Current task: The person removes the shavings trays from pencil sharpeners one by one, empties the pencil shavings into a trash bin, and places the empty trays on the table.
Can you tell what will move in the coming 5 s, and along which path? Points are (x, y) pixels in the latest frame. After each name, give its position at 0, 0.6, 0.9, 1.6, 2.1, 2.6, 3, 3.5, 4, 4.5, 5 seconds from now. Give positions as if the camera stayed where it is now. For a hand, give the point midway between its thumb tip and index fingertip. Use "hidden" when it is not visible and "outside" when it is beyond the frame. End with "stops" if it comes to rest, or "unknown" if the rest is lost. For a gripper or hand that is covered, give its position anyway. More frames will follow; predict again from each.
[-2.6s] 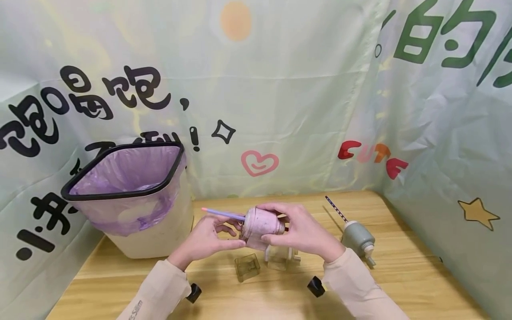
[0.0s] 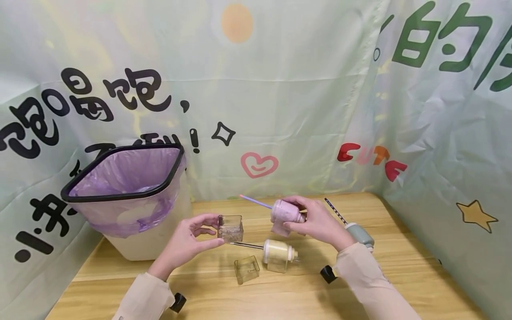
clear purple-tinted shavings tray: (230, 228) (228, 230) (226, 230) (224, 231) (223, 232) (223, 231) (221, 231) (220, 230) (210, 224) (175, 213) (126, 206)
left hand: (226, 230) (223, 232) (222, 233) (220, 234) (219, 233) (219, 233) (217, 233) (215, 232) (205, 228) (168, 218) (116, 210)
right hand: (287, 214) (293, 216) (295, 217) (295, 218) (293, 219) (292, 219) (291, 218) (289, 214) (280, 203) (265, 199) (231, 192)

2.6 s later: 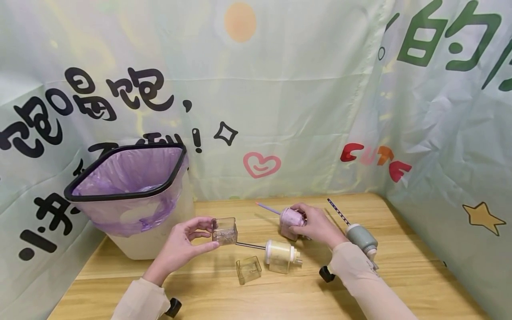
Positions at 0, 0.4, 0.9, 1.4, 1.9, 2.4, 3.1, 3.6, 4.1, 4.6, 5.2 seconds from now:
clear purple-tinted shavings tray: (225, 231) (223, 231) (222, 230) (212, 224) (177, 213) (129, 206) (97, 184) (95, 184) (97, 176) (113, 171) (130, 168)
left hand: (221, 233) (219, 233) (218, 232) (207, 228) (170, 218) (118, 210) (84, 193) (83, 190) (85, 180) (106, 175) (125, 172)
right hand: (294, 220) (294, 219) (292, 214) (282, 204) (267, 199) (233, 192) (183, 178) (167, 176) stops

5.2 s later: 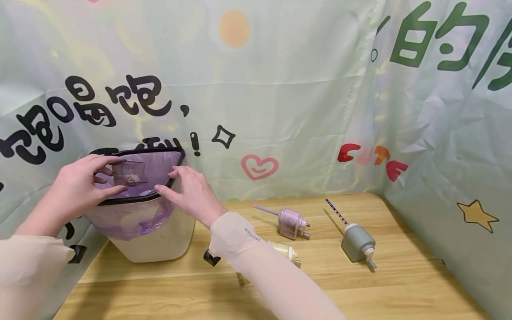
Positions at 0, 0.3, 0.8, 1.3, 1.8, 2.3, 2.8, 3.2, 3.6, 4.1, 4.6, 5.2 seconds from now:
clear purple-tinted shavings tray: (130, 172) (131, 173) (125, 174) (120, 175) (121, 175) (127, 170) (132, 171) (132, 166) (120, 168) (112, 164) (138, 171) (185, 194)
left hand: (125, 176) (128, 174) (122, 176) (117, 177) (118, 175) (127, 174) (130, 175) (127, 172) (111, 165) (103, 164) (132, 174) (181, 198)
right hand: (165, 181) (165, 182) (166, 182) (169, 182) (170, 183) (170, 183) (170, 183) (170, 183) (174, 182) (202, 177) (226, 185) (245, 191)

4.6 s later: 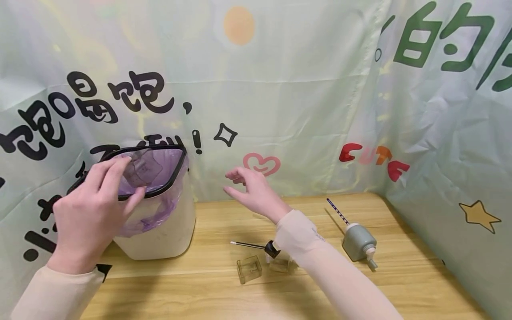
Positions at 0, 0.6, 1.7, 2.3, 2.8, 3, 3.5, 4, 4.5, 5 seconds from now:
clear purple-tinted shavings tray: (142, 168) (186, 193) (233, 218) (242, 224) (249, 229) (250, 230) stops
left hand: (135, 171) (184, 196) (232, 220) (242, 227) (250, 233) (250, 234) (251, 234) (246, 234) (236, 222) (238, 218)
right hand: (228, 183) (248, 190) (278, 201) (290, 205) (294, 207) (295, 208) (297, 208) (301, 208) (321, 204) (344, 214)

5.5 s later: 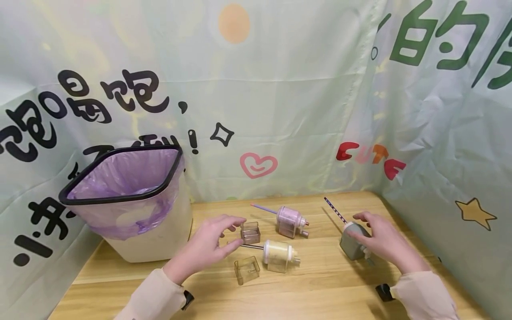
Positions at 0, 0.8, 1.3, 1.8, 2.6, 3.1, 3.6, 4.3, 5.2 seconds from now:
gray pencil sharpener with dotted blue pencil: (355, 241) (354, 239) (356, 235) (351, 223) (311, 228) (288, 221) (276, 221) (267, 222) (265, 226)
left hand: (248, 233) (260, 253) (260, 255) (261, 250) (265, 239) (264, 233) (262, 231) (260, 235) (259, 237)
right hand: (356, 226) (360, 235) (362, 231) (354, 220) (320, 220) (295, 218) (281, 220) (272, 224) (270, 229)

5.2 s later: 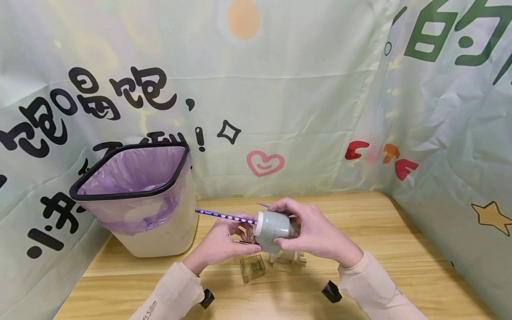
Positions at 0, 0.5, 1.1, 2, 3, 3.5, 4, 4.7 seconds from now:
gray pencil sharpener with dotted blue pencil: (273, 230) (273, 231) (273, 231) (289, 225) (322, 222) (340, 224) (353, 229) (362, 235)
clear gray-tinted shavings tray: (251, 234) (250, 234) (249, 234) (253, 228) (240, 224) (235, 223) (231, 223) (229, 223)
left hand: (265, 237) (264, 240) (264, 239) (249, 228) (237, 226) (231, 225) (228, 224) (225, 225)
right hand: (276, 229) (277, 230) (276, 230) (292, 223) (326, 219) (343, 221) (358, 226) (368, 231)

